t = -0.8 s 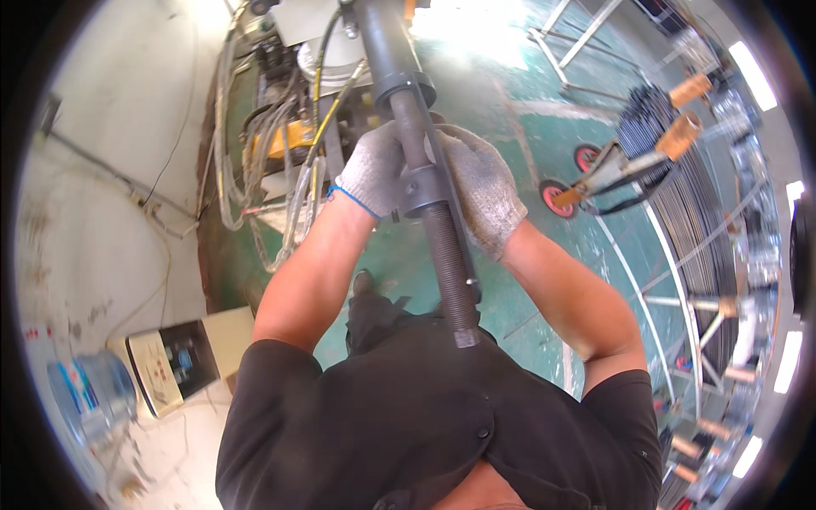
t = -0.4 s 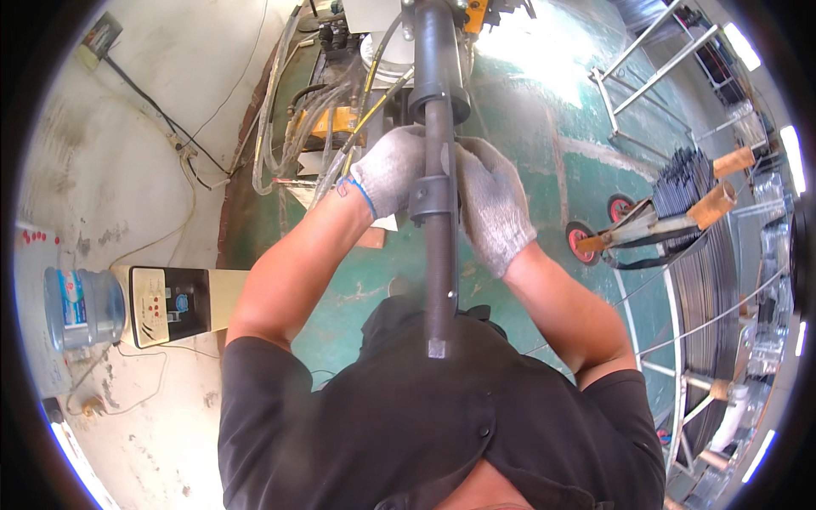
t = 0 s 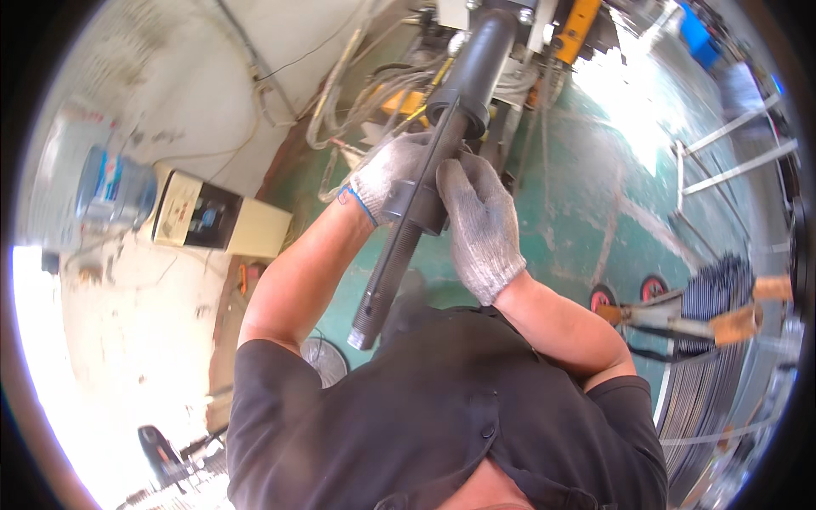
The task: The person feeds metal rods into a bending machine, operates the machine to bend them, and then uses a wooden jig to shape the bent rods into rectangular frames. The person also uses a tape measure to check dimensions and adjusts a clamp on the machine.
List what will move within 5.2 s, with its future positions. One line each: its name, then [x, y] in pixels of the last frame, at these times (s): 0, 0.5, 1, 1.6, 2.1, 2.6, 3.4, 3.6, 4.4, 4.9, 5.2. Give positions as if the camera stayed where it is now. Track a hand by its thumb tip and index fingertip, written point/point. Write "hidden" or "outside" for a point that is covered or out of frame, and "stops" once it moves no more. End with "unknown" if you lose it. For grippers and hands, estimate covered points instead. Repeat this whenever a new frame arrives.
dark metal threaded collar: [414, 204] [412, 212] [431, 208] [417, 215] [438, 211] [448, 205] [455, 211] [456, 207] [415, 217] stops
thin silver hex key: hidden hidden hidden hidden hidden [423, 177] [436, 204] [433, 208] [421, 223] [404, 277] [399, 290]
left hand: [453, 153]/[463, 145] [413, 184]/[422, 166] [417, 179]/[412, 147] [390, 187]/[399, 181] [350, 210]/[387, 197] [377, 209]/[371, 209] [377, 212]/[383, 204] [380, 210]/[386, 203] [369, 223]/[382, 219] [374, 249]/[381, 257] [350, 292]/[367, 287]
right hand: [447, 168]/[440, 164] [425, 202]/[411, 197] [417, 222]/[406, 207] [458, 163]/[471, 131] [452, 140]/[447, 130] [447, 167]/[445, 153] [475, 207]/[475, 202] [473, 203]/[469, 203] [454, 219]/[450, 225] [424, 253]/[413, 239] [451, 219]/[428, 200]

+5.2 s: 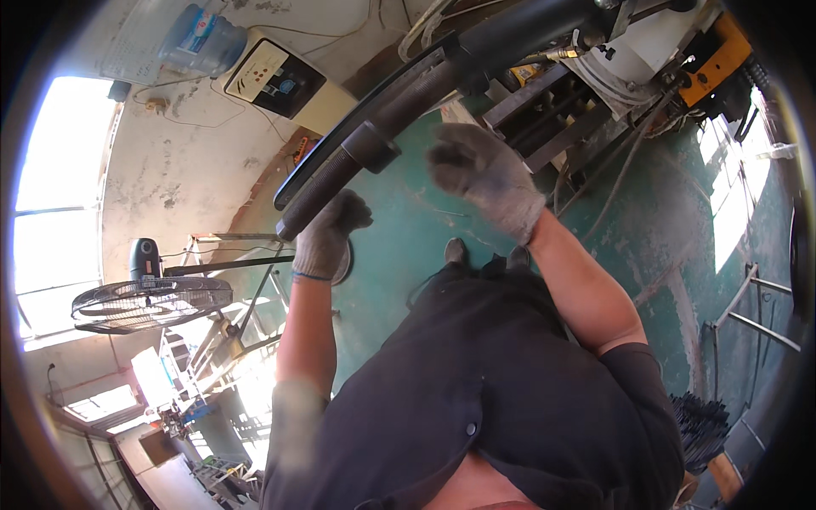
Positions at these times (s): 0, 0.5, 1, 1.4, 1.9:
dark metal threaded collar: [371, 147] [371, 139] [371, 139] [381, 134] [451, 106]
left hand: [332, 188]/[352, 192] [279, 194]/[307, 183] [286, 191]/[315, 176] [312, 193]/[323, 180] [340, 240]/[350, 242]
right hand: [440, 167]/[437, 141] [364, 147]/[354, 116] [378, 163]/[359, 106] [380, 151]/[376, 99] [468, 115]/[438, 94]

